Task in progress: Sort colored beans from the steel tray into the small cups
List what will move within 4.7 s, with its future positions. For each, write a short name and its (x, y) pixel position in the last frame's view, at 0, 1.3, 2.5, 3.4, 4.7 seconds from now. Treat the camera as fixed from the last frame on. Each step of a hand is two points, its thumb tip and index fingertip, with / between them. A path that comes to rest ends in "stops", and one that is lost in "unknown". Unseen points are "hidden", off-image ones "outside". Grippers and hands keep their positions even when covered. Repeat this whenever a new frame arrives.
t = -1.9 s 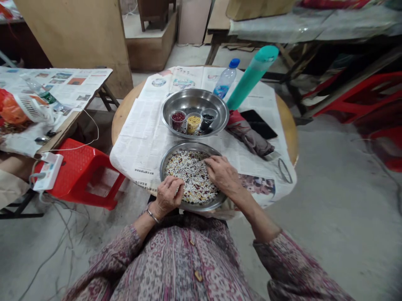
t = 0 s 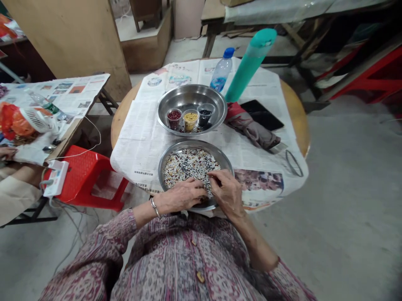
left hand: (202, 198)/(204, 197) (200, 165)/(205, 163) (187, 182)/(184, 169) (207, 179)/(210, 164) (192, 180)/(198, 177)

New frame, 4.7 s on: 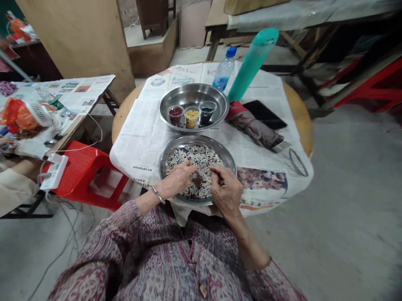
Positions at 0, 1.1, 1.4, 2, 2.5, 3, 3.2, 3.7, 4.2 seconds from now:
left hand: (191, 176)/(197, 173) (177, 180)/(181, 181) (176, 182)/(180, 185) (176, 181)/(180, 183) (176, 180)/(179, 182) stops
right hand: (216, 172)/(208, 169) (199, 184)/(198, 176) (190, 179)/(185, 174) (178, 163)/(177, 159) (182, 185)/(177, 177) (190, 158)/(189, 152) (184, 175)/(182, 172) (191, 172)/(185, 170) (179, 171)/(176, 172)

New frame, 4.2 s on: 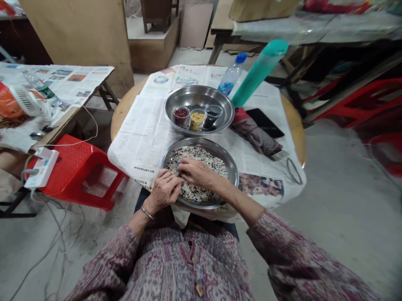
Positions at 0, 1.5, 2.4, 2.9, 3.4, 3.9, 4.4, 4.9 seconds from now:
left hand: (181, 183)/(182, 187) (181, 183)/(183, 186) (181, 183)/(183, 181) (182, 184)/(183, 184) (180, 183)/(182, 184) (184, 184)/(185, 182) (190, 184)/(198, 179) (207, 191)/(217, 172)
right hand: (183, 174)/(180, 174) (192, 170)/(186, 163) (188, 170)/(186, 165) (200, 196)/(194, 200) (200, 177)/(195, 174) (205, 173)/(199, 172) (218, 177)/(212, 174) (230, 179)/(221, 171)

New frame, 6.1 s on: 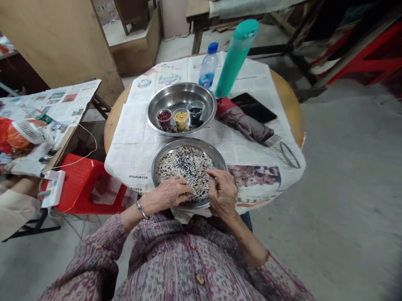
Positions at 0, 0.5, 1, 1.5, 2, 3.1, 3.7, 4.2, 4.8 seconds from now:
left hand: (189, 196)/(191, 195) (192, 182)/(193, 165) (171, 173)/(175, 174) (189, 182)/(195, 178) (199, 188)/(209, 174) (196, 163)/(199, 160) (196, 173)/(200, 176) (183, 187)/(185, 176) (202, 188)/(205, 182)

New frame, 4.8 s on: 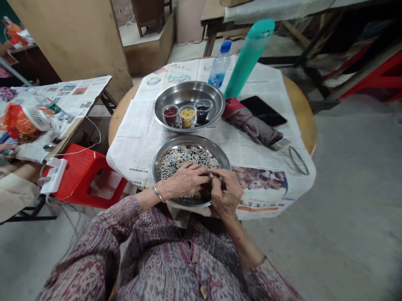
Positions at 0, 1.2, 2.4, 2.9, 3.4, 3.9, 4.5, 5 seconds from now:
pinch of yellow beans: hidden (179, 171) (186, 105) hidden hidden hidden hidden hidden
left hand: (203, 186)/(206, 181) (175, 175)/(178, 179) (182, 112)/(186, 108) (179, 183)/(180, 181) (182, 183)/(184, 183) (183, 181)/(182, 186) (177, 169)/(182, 170) (176, 168)/(180, 171)

